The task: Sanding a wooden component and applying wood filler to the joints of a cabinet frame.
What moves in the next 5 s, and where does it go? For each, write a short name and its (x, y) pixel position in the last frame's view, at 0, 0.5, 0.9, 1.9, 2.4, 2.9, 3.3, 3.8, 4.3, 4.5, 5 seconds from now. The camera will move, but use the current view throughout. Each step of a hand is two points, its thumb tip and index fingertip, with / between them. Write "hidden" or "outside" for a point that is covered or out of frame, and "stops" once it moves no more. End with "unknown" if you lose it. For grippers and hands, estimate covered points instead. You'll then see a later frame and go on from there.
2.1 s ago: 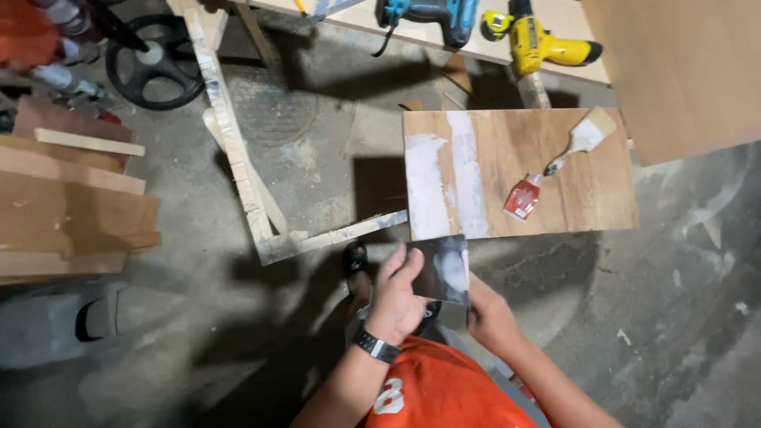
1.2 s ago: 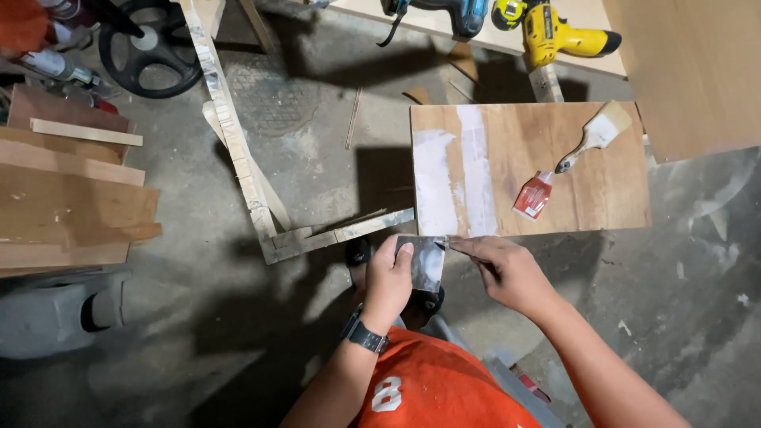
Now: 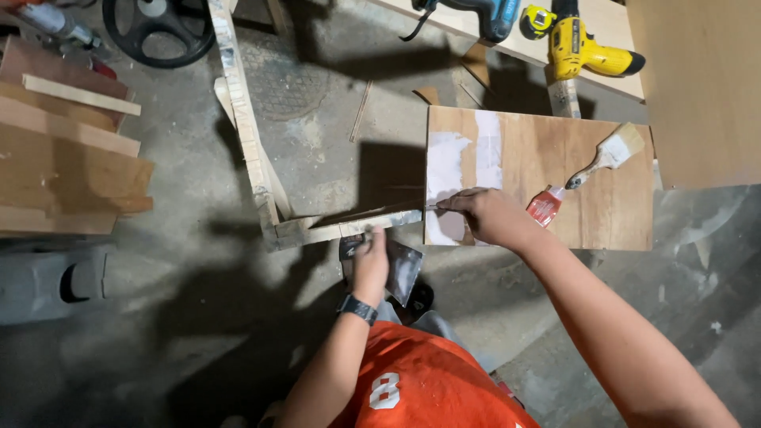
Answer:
flat metal putty scraper: (394, 267) (429, 286) (418, 280) (415, 278) (413, 283) (411, 282) (411, 286) (409, 291) (480, 331) (517, 344) (542, 332)
flat metal putty scraper: (442, 209) (440, 212) (445, 226) (441, 195) (457, 253) (442, 179) (448, 241) (512, 303) (556, 368) (553, 389) (599, 379)
left hand: (379, 232)/(389, 244) (430, 247)/(436, 244) (431, 251)/(432, 242) (423, 253)/(435, 243) (429, 262)/(429, 255) (424, 268)/(437, 250) (428, 268)/(439, 246) (400, 261)/(425, 282) (483, 328)/(477, 314) (520, 344)/(517, 332) (541, 329)/(534, 309)
right hand: (467, 211)/(442, 211) (460, 214)/(433, 208) (458, 237)/(431, 216) (458, 202)/(432, 186) (473, 266)/(441, 253) (467, 194)/(439, 175) (461, 256)/(433, 235) (521, 317)/(502, 287) (555, 375)/(549, 348) (567, 400)/(555, 382) (592, 375)/(597, 348)

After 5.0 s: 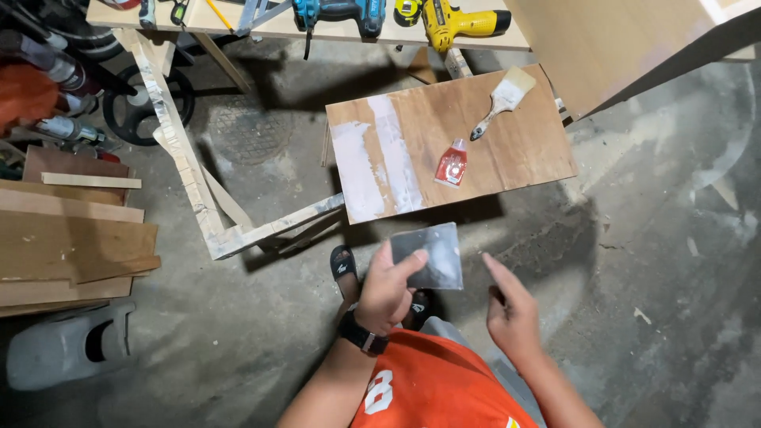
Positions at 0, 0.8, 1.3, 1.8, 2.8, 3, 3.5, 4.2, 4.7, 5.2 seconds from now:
flat metal putty scraper: (428, 257) (416, 255) (397, 252) (355, 232) (360, 250) (359, 249) (367, 251) (370, 251) (358, 250) (361, 252)
flat metal putty scraper: (497, 291) (506, 267) (442, 249) (408, 258) (341, 166) (342, 167) (350, 192) (353, 187) (326, 158) (336, 161)
left hand: (423, 252)/(419, 237) (411, 246)/(406, 233) (390, 241)/(394, 230) (346, 221)/(349, 215) (341, 215)/(348, 216) (341, 213)/(348, 214) (348, 216)/(353, 215) stops
right hand: (496, 292)/(484, 260) (505, 273)/(484, 243) (453, 251)/(428, 243) (410, 261)/(383, 260) (353, 163)/(349, 171) (354, 165)/(350, 172) (362, 201)/(340, 189) (363, 201)/(340, 181) (335, 160)/(320, 159) (344, 186)/(354, 190)

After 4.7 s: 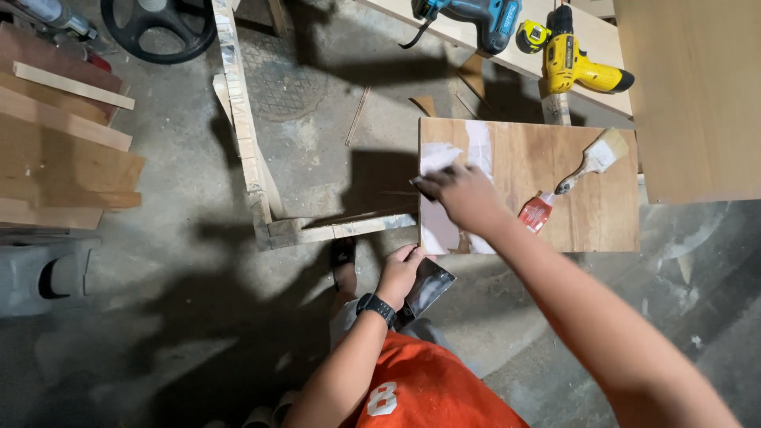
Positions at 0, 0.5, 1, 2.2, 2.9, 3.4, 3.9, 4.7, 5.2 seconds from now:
flat metal putty scraper: (427, 285) (426, 286) (422, 287) (397, 288) (528, 332) (691, 367) outside outside outside
flat metal putty scraper: (428, 185) (432, 189) (432, 171) (454, 265) (598, 371) outside outside outside outside
left hand: (429, 247)/(428, 246) (424, 250)/(423, 246) (425, 252)/(427, 250) (411, 264)/(417, 250) (530, 323)/(525, 313) (702, 370)/(693, 356) outside outside outside
right hand: (439, 192)/(420, 184) (435, 219)/(442, 224) (448, 184)/(427, 165) (456, 288)/(438, 278) (596, 389)/(600, 359) outside/(740, 424) outside outside outside

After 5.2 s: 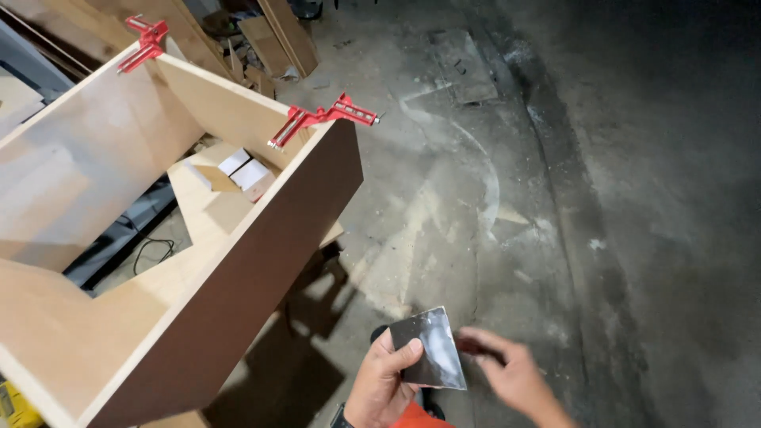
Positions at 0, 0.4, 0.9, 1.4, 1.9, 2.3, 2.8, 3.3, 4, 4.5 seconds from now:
flat metal putty scraper: (428, 348) (443, 240) (428, 177) (423, 127) (419, 129) (375, 179) (322, 184) (310, 195) stops
flat metal putty scraper: (473, 348) (478, 204) (461, 168) (465, 112) (453, 124) (435, 161) (358, 195) (351, 190) (338, 225) (349, 187)
left hand: (420, 342)/(426, 331) (441, 235)/(441, 233) (426, 170)/(427, 169) (422, 125)/(418, 128) (418, 126)/(415, 128) (373, 177)/(379, 178) (315, 194)/(321, 184) (301, 197)/(308, 192) stops
right hand: (479, 356)/(461, 332) (484, 184)/(478, 188) (452, 158)/(459, 159) (464, 108)/(466, 106) (449, 121)/(452, 118) (438, 150)/(444, 152) (361, 195)/(358, 190) (350, 191)/(349, 182) (344, 247)/(345, 246) (351, 193)/(346, 174)

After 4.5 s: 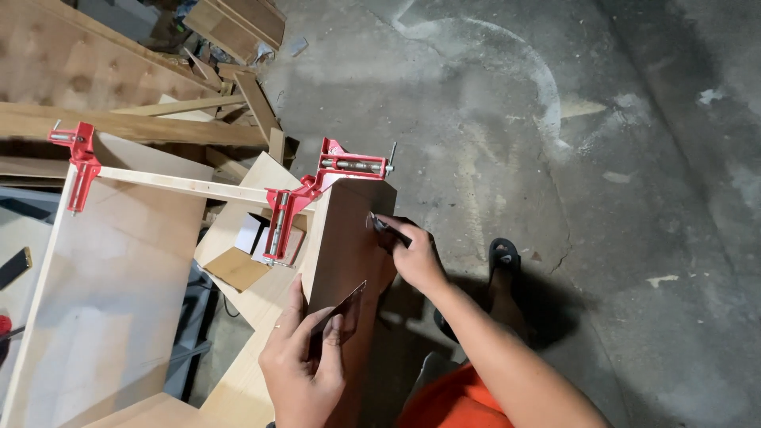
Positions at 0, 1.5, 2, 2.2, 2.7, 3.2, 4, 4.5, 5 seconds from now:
flat metal putty scraper: (341, 315) (353, 320) (354, 316) (353, 316) (358, 310) (358, 310) (358, 311) (397, 344) (401, 334)
flat metal putty scraper: (388, 232) (409, 240) (406, 247) (404, 247) (396, 252) (406, 247) (405, 240) (462, 269) (438, 341)
left hand: (331, 324)/(335, 313) (345, 342)/(353, 314) (347, 322)/(353, 310) (348, 319)/(353, 309) (348, 322)/(356, 308) (353, 315)/(356, 308) (352, 319)/(356, 308) (376, 340)/(381, 322) (384, 326)/(392, 317)
right hand: (394, 239)/(376, 216) (414, 242)/(407, 224) (399, 234)/(393, 232) (396, 234)/(394, 235) (383, 246)/(379, 233) (410, 244)/(408, 242) (399, 232)/(397, 221) (464, 272)/(456, 247) (468, 352)/(422, 341)

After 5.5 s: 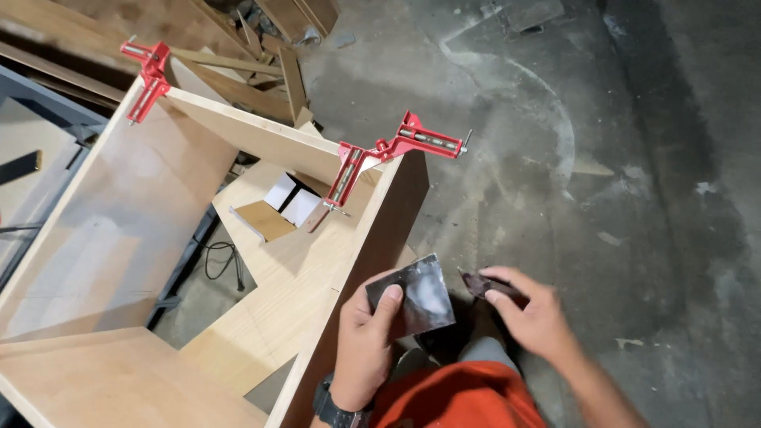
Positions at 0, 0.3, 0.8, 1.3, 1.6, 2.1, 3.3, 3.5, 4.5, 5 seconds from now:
flat metal putty scraper: (413, 297) (401, 302) (398, 301) (382, 295) (379, 288) (382, 289) (378, 282) (379, 282) (387, 289) (390, 292)
flat metal putty scraper: (490, 287) (479, 281) (468, 298) (441, 203) (428, 195) (417, 200) (428, 210) (428, 209) (410, 226) (415, 222)
left hand: (396, 288)/(404, 273) (391, 291)/(402, 276) (391, 289)/(405, 276) (369, 294)/(371, 297) (369, 291)/(376, 292) (372, 292)/(372, 295) (370, 287)/(372, 287) (371, 288)/(372, 289) (377, 295)/(380, 294) (378, 298)/(379, 296)
right hand: (492, 295)/(482, 276) (487, 284)/(465, 282) (478, 301)/(441, 303) (441, 207)/(436, 192) (428, 199)/(422, 182) (413, 206)/(406, 178) (430, 219)/(424, 198) (430, 218)/(422, 197) (409, 234)/(400, 207) (412, 228)/(403, 210)

